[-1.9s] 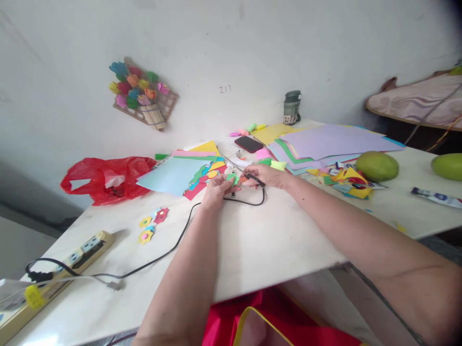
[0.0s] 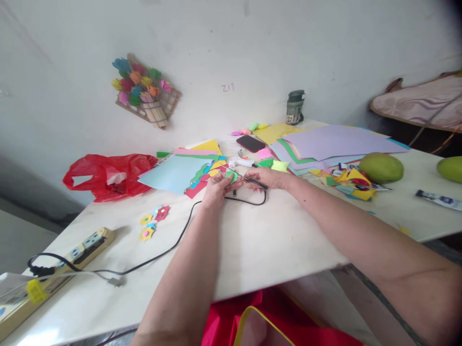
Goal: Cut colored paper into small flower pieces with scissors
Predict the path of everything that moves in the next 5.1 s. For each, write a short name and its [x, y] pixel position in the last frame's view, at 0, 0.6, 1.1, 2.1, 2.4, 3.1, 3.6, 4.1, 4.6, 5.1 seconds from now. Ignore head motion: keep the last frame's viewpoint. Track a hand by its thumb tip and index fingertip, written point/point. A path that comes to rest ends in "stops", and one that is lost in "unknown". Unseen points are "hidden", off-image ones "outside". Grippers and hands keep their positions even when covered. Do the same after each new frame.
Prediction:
black-handled scissors: [247, 179] [246, 179] [246, 178] [246, 178] [246, 173] [246, 164] [245, 169] [249, 176] stops
left hand: [236, 175]/[233, 178] [236, 175]/[233, 178] [235, 175]/[231, 180] [236, 176]/[233, 179] [236, 176]/[232, 180] [221, 164]/[232, 178] [236, 175]/[231, 177] stops
right hand: [243, 187]/[245, 185] [242, 188]/[244, 186] [242, 189]/[246, 185] [242, 189]/[245, 185] [243, 188]/[245, 181] [241, 180]/[242, 169] [241, 184]/[243, 174] [248, 186]/[250, 183] stops

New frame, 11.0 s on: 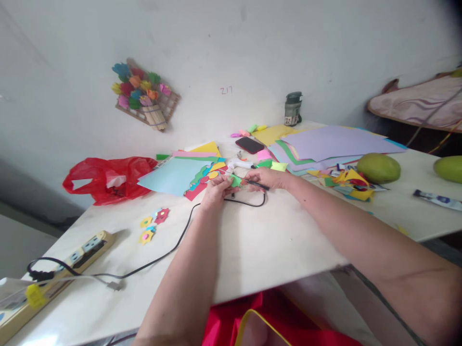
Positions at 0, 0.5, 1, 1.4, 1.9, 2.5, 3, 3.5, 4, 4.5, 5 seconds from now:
black-handled scissors: [248, 181] [247, 181] [248, 181] [248, 181] [248, 181] [248, 180] [247, 176] [248, 165] [244, 167] [244, 166] [249, 174]
right hand: [245, 191]/[245, 187] [245, 191]/[245, 187] [245, 191]/[245, 187] [245, 190]/[244, 187] [245, 191]/[245, 187] [245, 191]/[245, 187] [245, 188]/[245, 182] [238, 179]/[244, 170] [239, 182]/[241, 171] [238, 183]/[241, 170] [248, 188]/[250, 182]

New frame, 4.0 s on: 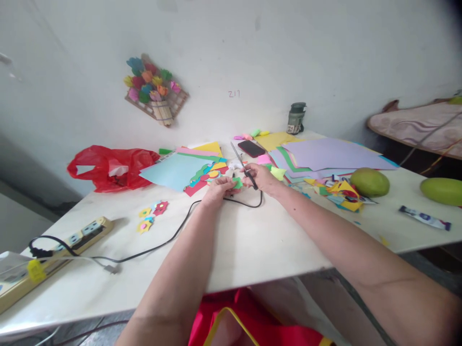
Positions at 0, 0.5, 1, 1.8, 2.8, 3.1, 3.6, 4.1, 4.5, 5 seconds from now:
black-handled scissors: [245, 169] [244, 168] [249, 176] [251, 181] stops
right hand: [238, 183]/[241, 173] [238, 183]/[242, 172] [247, 189]/[249, 184] [249, 192]/[248, 188] stops

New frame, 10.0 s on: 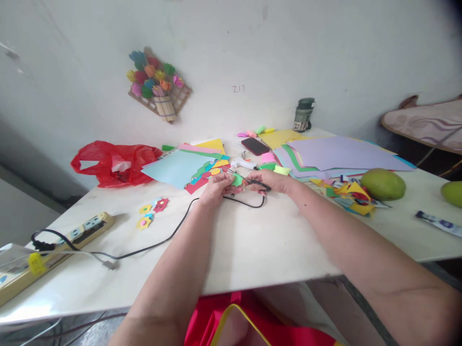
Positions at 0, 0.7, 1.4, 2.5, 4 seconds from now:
black-handled scissors: [249, 180] [250, 180] [249, 180] [251, 166] [251, 177]
right hand: [246, 190]/[247, 188] [245, 192]/[246, 188] [245, 191]/[246, 188] [243, 180]/[246, 172] [248, 187]/[251, 187]

